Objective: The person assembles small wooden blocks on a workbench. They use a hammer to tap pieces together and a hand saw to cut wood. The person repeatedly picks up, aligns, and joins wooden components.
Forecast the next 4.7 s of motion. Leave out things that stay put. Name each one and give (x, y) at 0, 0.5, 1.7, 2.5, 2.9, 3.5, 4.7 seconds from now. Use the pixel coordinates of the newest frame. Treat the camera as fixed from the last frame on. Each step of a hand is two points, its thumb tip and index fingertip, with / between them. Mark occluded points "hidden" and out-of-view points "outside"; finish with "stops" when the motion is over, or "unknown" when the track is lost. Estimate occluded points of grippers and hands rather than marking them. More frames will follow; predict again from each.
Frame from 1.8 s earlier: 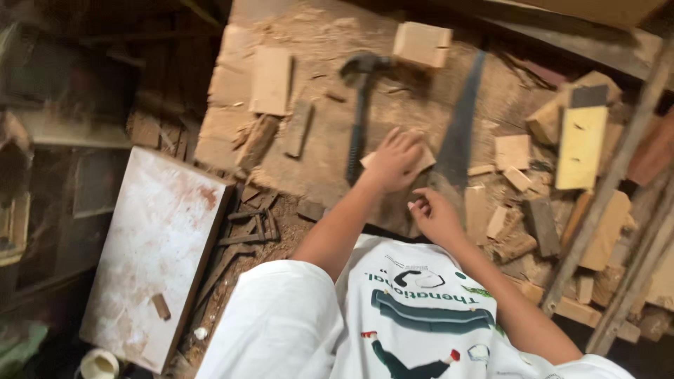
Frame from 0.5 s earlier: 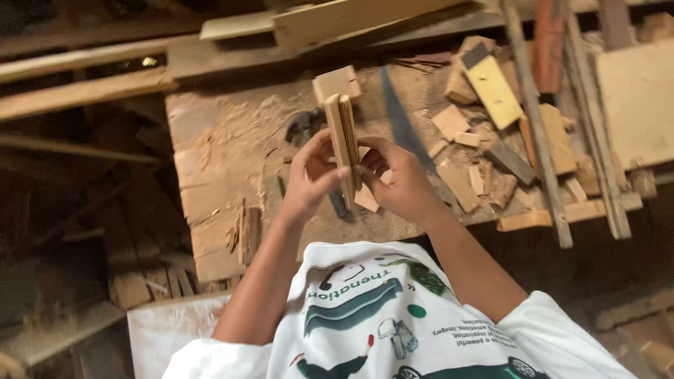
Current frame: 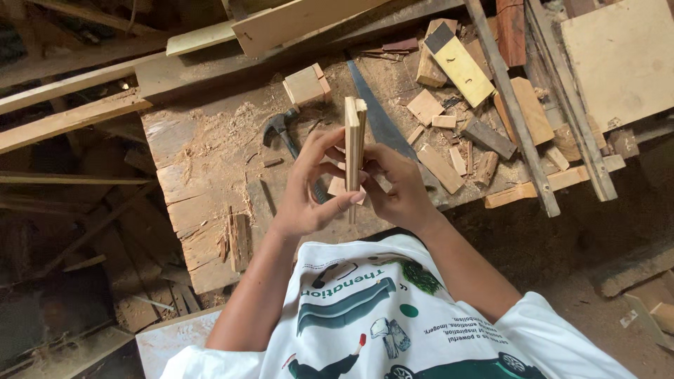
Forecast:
pale layered wooden tile: (354, 153) (342, 156) (302, 170) (311, 186) stops
yellow plank with grey tip: (459, 65) (459, 65) (459, 65) (459, 65) (459, 65) (486, 93) (427, 96)
brown rectangular wood block: (432, 63) (432, 63) (432, 63) (432, 63) (432, 63) (432, 63) (529, 63)
left hand: (363, 196)/(351, 128) (346, 183)/(350, 141) (319, 193)/(293, 164) (465, 214)/(464, 207) (483, 177)/(480, 172) (475, 107)/(464, 113) (500, 108)/(484, 85)
right hand: (360, 176)/(356, 155) (353, 177)/(351, 166) (371, 184)/(375, 196) (485, 191)/(479, 202) (526, 175)/(520, 181) (561, 184)/(583, 167) (559, 199)/(582, 184)

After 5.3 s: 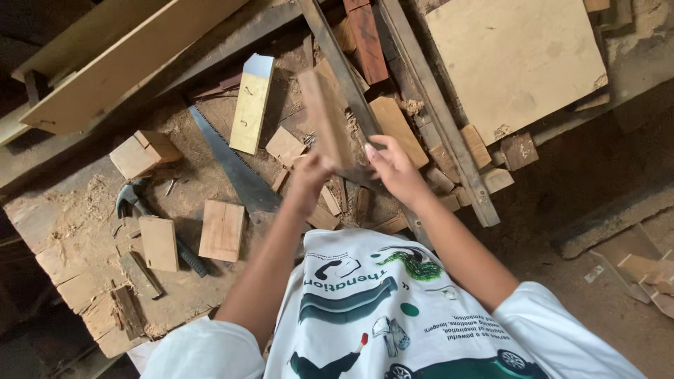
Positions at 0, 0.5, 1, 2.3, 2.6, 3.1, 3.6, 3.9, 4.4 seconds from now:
brown rectangular wood block: (325, 121) (368, 162) (313, 151) (309, 158) stops
thick golden wood block with tapered end: (398, 132) (398, 132) (398, 132) (369, 135) (368, 126) (381, 131) (377, 136) stops
left hand: (330, 161)/(328, 148) (339, 197)/(337, 129) (323, 171)/(304, 137) (309, 175)/(287, 138) (307, 177)/(286, 140) (305, 178)/(287, 140) stops
right hand: (368, 152)/(372, 138) (341, 186)/(355, 137) (375, 158)/(389, 128) (356, 142)/(396, 107) (357, 155)/(382, 98) (384, 134)/(403, 114) (377, 131)/(395, 111) (388, 121)/(405, 106) (398, 176)/(357, 100)

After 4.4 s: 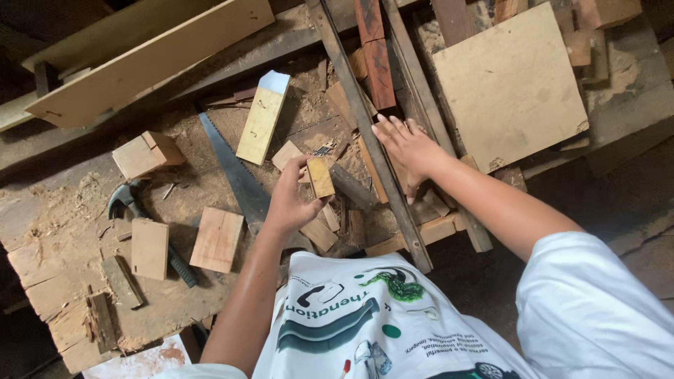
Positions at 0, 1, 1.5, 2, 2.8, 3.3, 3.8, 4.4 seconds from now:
brown rectangular wood block: (320, 178) (318, 178) (320, 144) (270, 191) (166, 250) (191, 250) (172, 250) (178, 253)
thick golden wood block with tapered end: (390, 161) (435, 146) (426, 189) (380, 188) (269, 243) (206, 287) (158, 292) (177, 279)
left hand: (329, 198)/(312, 159) (330, 194)/(310, 156) (338, 162)/(312, 126) (288, 204)/(261, 172) (107, 243)/(152, 210) (207, 269)/(203, 223) (197, 260)/(194, 213) (186, 266)/(195, 241)
right hand: (412, 200)/(377, 126) (446, 191)/(435, 117) (463, 173)/(400, 154) (452, 168)/(369, 144) (308, 254)/(275, 198) (247, 328)/(217, 237) (201, 353)/(136, 302) (187, 322)/(191, 232)

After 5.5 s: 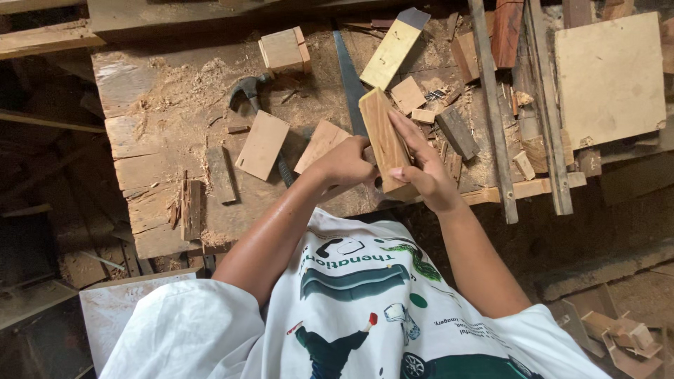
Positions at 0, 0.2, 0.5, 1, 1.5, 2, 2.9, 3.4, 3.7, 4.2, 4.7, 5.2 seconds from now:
brown rectangular wood block: (369, 156) (365, 159) (359, 158) (350, 158) (342, 158) (339, 87) stops
thick golden wood block with tapered end: (386, 142) (386, 141) (376, 144) (372, 141) (419, 159) (426, 186) (439, 202) (497, 195) (528, 187) (531, 193) (566, 132) (485, 93)
long reddish-brown wood block: (507, 29) (507, 29) (507, 29) (507, 29) (507, 29) (507, 29) (507, 29) (507, 29) (506, 11) (504, 15) (473, 86) (395, 168)
left hand: (373, 174)/(379, 154) (374, 181)/(385, 148) (374, 182)/(380, 146) (367, 169)/(367, 141) (321, 119)/(313, 129) (349, 124)/(346, 123) (362, 159)/(362, 149) (467, 103)/(470, 98) (489, 48)/(477, 33) (501, 45)/(475, 34) (436, 114)/(441, 115) (373, 199)/(386, 171)
right hand: (397, 175)/(388, 112) (383, 184)/(379, 117) (374, 195)/(368, 135) (368, 188)/(367, 134) (447, 156)/(430, 142) (445, 184)/(426, 169) (454, 212)/(447, 186) (505, 215)/(504, 185) (529, 212)/(538, 182) (544, 209)/(537, 184) (593, 164)/(574, 123) (531, 144)/(492, 77)

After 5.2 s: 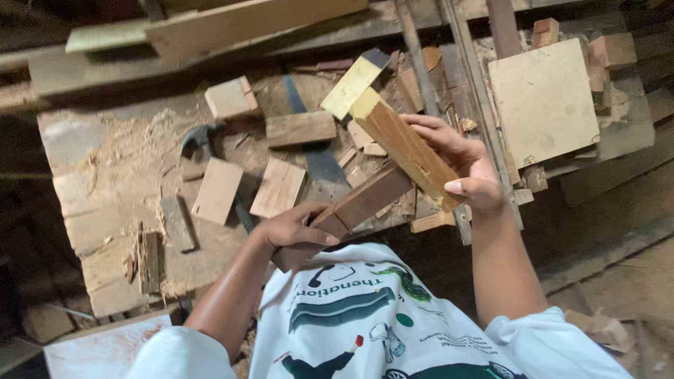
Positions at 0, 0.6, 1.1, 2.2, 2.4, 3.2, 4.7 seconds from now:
thick golden wood block with tapered end: (408, 148) (354, 157) (316, 182) (302, 179) (304, 179) (318, 182) (354, 162)
long reddish-brown wood block: (348, 214) (322, 202) (318, 207) hidden hidden (326, 200) (325, 186)
left hand: (331, 244)/(343, 216) (313, 234)/(330, 208) (314, 208)/(337, 192) (323, 203)/(321, 181) (324, 204)/(322, 181) (340, 213)/(336, 182) (336, 202)/(313, 193)
right hand: (449, 190)/(413, 135) (385, 211)/(364, 140) (333, 234)/(309, 178) (314, 230)/(299, 170) (317, 231)/(302, 169) (325, 221)/(316, 158) (364, 174)/(349, 156)

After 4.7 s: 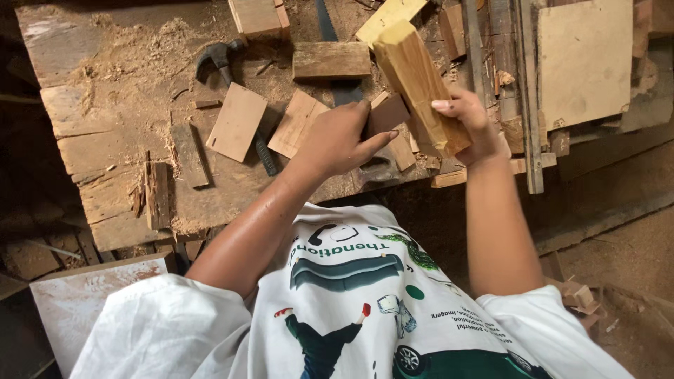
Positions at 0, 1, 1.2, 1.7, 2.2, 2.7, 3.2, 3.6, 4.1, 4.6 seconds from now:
thick golden wood block with tapered end: (421, 92) (346, 154) (342, 156) (353, 152) (366, 138) (358, 137) (353, 138) (357, 134) (363, 129) (370, 120)
long reddish-brown wood block: (386, 116) (231, 132) (252, 135) (275, 153) (263, 157) (269, 143) (279, 135) (299, 118) (322, 131) (359, 151)
hand saw: (347, 93) (347, 93) (347, 93) (347, 93) (346, 97) (362, 85) stops
left hand: (392, 136)/(363, 125) (325, 160)/(318, 158) (326, 167)/(324, 157) (337, 170)/(325, 149) (321, 155)/(314, 145) (327, 150)/(317, 136) (332, 150)/(322, 139) (327, 148)/(317, 138) (412, 135)/(403, 98) (371, 144)/(362, 136)
right hand: (436, 105)/(411, 85) (336, 166)/(344, 148) (330, 171)/(344, 161) (353, 204)/(360, 141) (368, 173)/(373, 153) (369, 167)/(372, 129) (326, 183)/(342, 137) (337, 174)/(340, 147) (348, 162)/(336, 143) (351, 166)/(346, 134)

